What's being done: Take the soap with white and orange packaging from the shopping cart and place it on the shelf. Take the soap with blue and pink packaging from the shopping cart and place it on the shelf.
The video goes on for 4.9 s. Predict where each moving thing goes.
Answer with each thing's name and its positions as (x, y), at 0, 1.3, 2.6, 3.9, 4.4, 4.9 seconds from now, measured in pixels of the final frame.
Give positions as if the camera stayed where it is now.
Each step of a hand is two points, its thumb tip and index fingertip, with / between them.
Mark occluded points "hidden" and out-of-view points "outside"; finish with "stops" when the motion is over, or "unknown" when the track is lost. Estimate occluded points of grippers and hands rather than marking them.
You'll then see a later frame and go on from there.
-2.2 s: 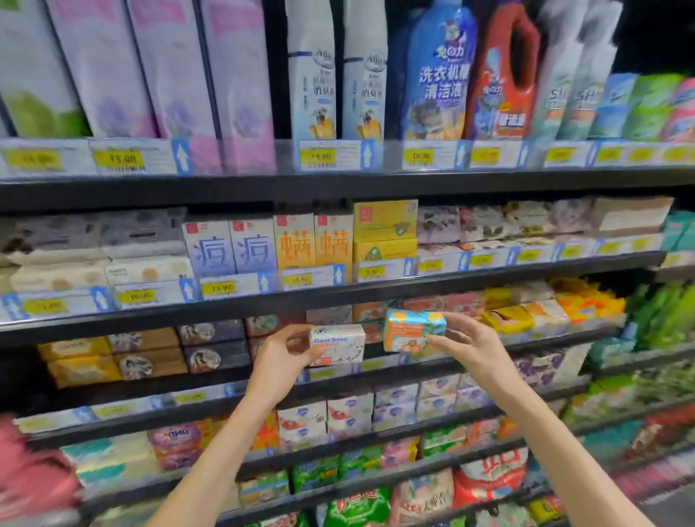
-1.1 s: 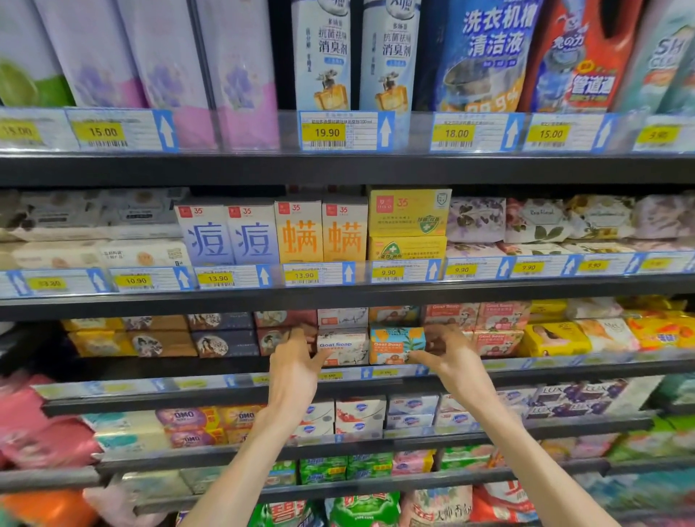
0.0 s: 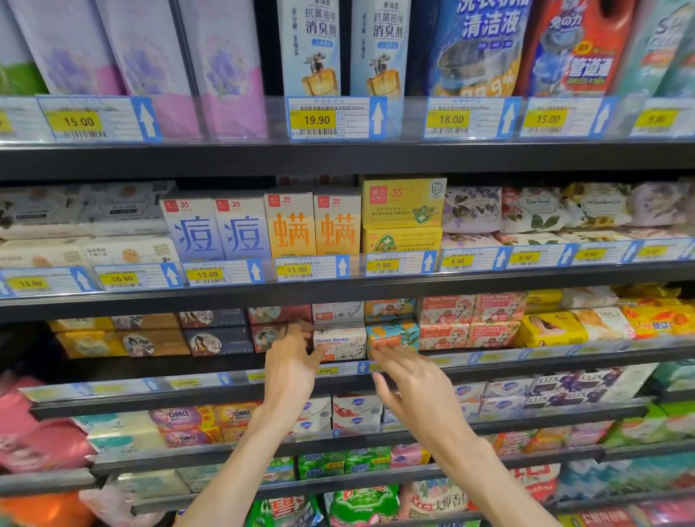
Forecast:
left hand: (325, 339)/(306, 332) outside unknown
right hand: (378, 373)/(376, 359) outside/(118, 474) unknown

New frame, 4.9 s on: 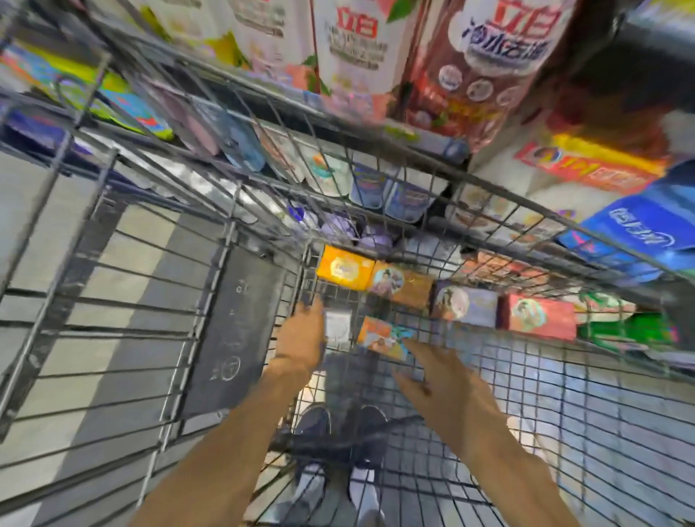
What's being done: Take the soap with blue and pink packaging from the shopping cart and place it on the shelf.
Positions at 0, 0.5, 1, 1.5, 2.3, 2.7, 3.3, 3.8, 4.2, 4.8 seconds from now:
white Goat Soap box: (335, 327) (325, 350) (320, 349) (421, 353) hidden hidden hidden hidden hidden hidden
orange and teal soap box: (384, 338) (386, 340) (379, 345) (555, 372) hidden hidden hidden hidden hidden hidden
left hand: (314, 327)/(313, 308) (318, 370)/(302, 341) (313, 363)/(297, 333) (409, 387)/(383, 328) unknown
right hand: (396, 368)/(399, 336) (393, 348)/(413, 338) (378, 356)/(402, 340) (601, 439)/(637, 419) unknown

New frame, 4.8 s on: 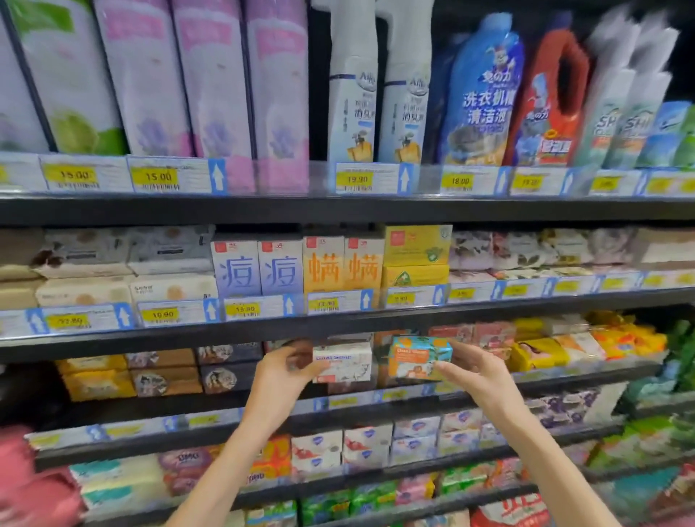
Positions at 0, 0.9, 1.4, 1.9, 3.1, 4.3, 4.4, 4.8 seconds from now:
white Goat Soap box: (342, 362) (355, 349) (353, 352) (353, 350) hidden hidden hidden hidden
orange and teal soap box: (419, 358) (414, 352) (405, 347) (403, 345) hidden hidden hidden hidden
left hand: (329, 360)/(316, 349) (348, 347)/(326, 358) (341, 353)/(324, 355) (339, 352)/(326, 355) unknown
right hand: (436, 365)/(441, 342) (429, 352)/(433, 339) (420, 348)/(434, 338) (420, 345)/(431, 344) unknown

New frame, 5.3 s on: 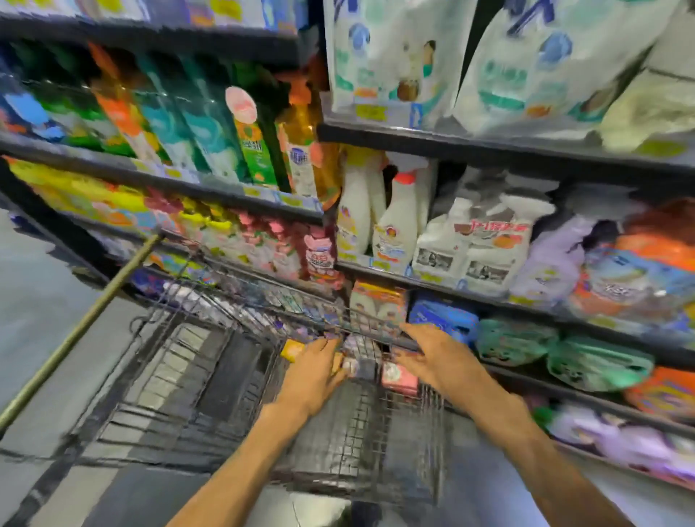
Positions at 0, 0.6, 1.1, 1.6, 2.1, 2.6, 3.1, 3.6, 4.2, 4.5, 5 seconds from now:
dark blue soap box: (359, 368) (359, 368) (360, 373) (338, 376) (337, 370) (386, 334) outside hidden hidden hidden hidden
pink soap box: (399, 377) (399, 377) (399, 377) (398, 375) (390, 377) (458, 365) outside hidden hidden hidden hidden
left hand: (347, 365)/(338, 343) (338, 373)/(349, 350) (344, 386)/(346, 365) (331, 386)/(327, 369) (331, 379)/(325, 360) (366, 344)/(366, 312) outside unknown
right hand: (402, 358)/(403, 324) (382, 377)/(384, 361) (391, 385)/(394, 372) (391, 368)/(420, 361) (395, 377)/(396, 367) (470, 383)/(478, 366) outside unknown

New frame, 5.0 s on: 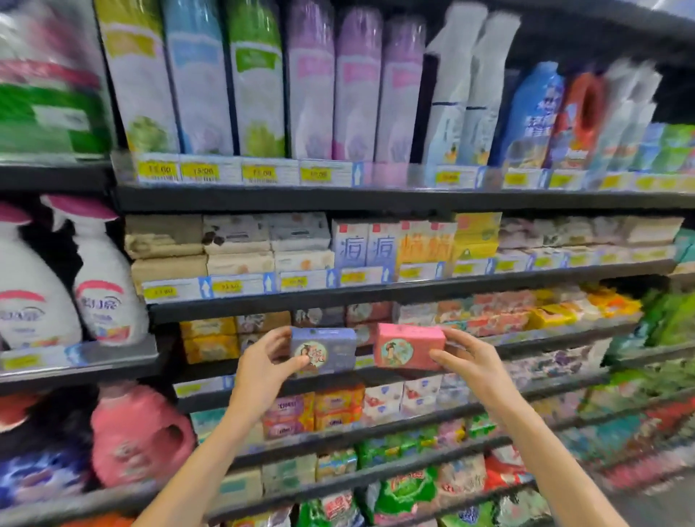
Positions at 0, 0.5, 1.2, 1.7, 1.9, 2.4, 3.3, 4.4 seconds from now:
pink soap box: (409, 347) (392, 334) (376, 333) (373, 339) (374, 338) (375, 336) (383, 340) hidden
left hand: (308, 360)/(293, 330) (313, 350)/(293, 333) (309, 344)/(293, 341) (309, 345)/(292, 342) (312, 346)/(295, 339) (313, 347)/(295, 337) (188, 507)/(156, 473) unknown
right hand: (433, 356)/(434, 334) (411, 338)/(416, 318) (391, 334)/(393, 323) (389, 345)/(399, 335) (390, 341)/(400, 334) (373, 369)/(369, 351) (246, 452)/(234, 431) unknown

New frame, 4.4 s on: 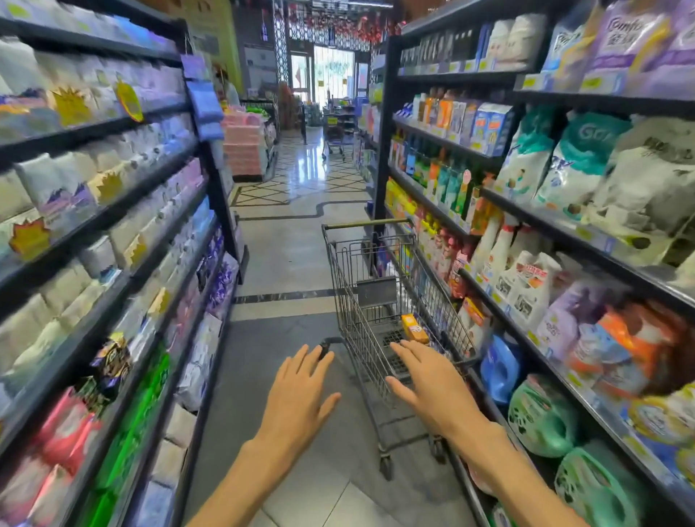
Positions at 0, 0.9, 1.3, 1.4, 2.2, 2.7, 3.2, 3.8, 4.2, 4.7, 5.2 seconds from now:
dark blue soap box: (432, 356) (432, 356) (432, 356) (432, 356) (429, 358) (418, 346) (410, 336) (420, 310) (459, 284) (525, 385) outside
pink soap box: (444, 377) (444, 377) (444, 377) (444, 377) (444, 377) (442, 376) (436, 381) (436, 350) (476, 333) (490, 506) hidden
left hand: (337, 403)/(327, 362) (394, 261)/(399, 256) (416, 279)/(423, 277) (419, 284)/(426, 283) (419, 349)/(437, 345) (415, 341)/(420, 340) (407, 332)/(413, 329) (413, 303)/(420, 300) (452, 271)/(461, 271) (500, 349)/(528, 354) outside
right hand: (387, 377)/(393, 342) (416, 260)/(430, 251) (438, 282)/(454, 284) (438, 294)/(452, 296) (431, 347)/(444, 352) (438, 363)/(452, 366) (432, 364)/(453, 372) (434, 341)/(442, 339) (462, 316)/(476, 314) (438, 454)/(469, 473) unknown

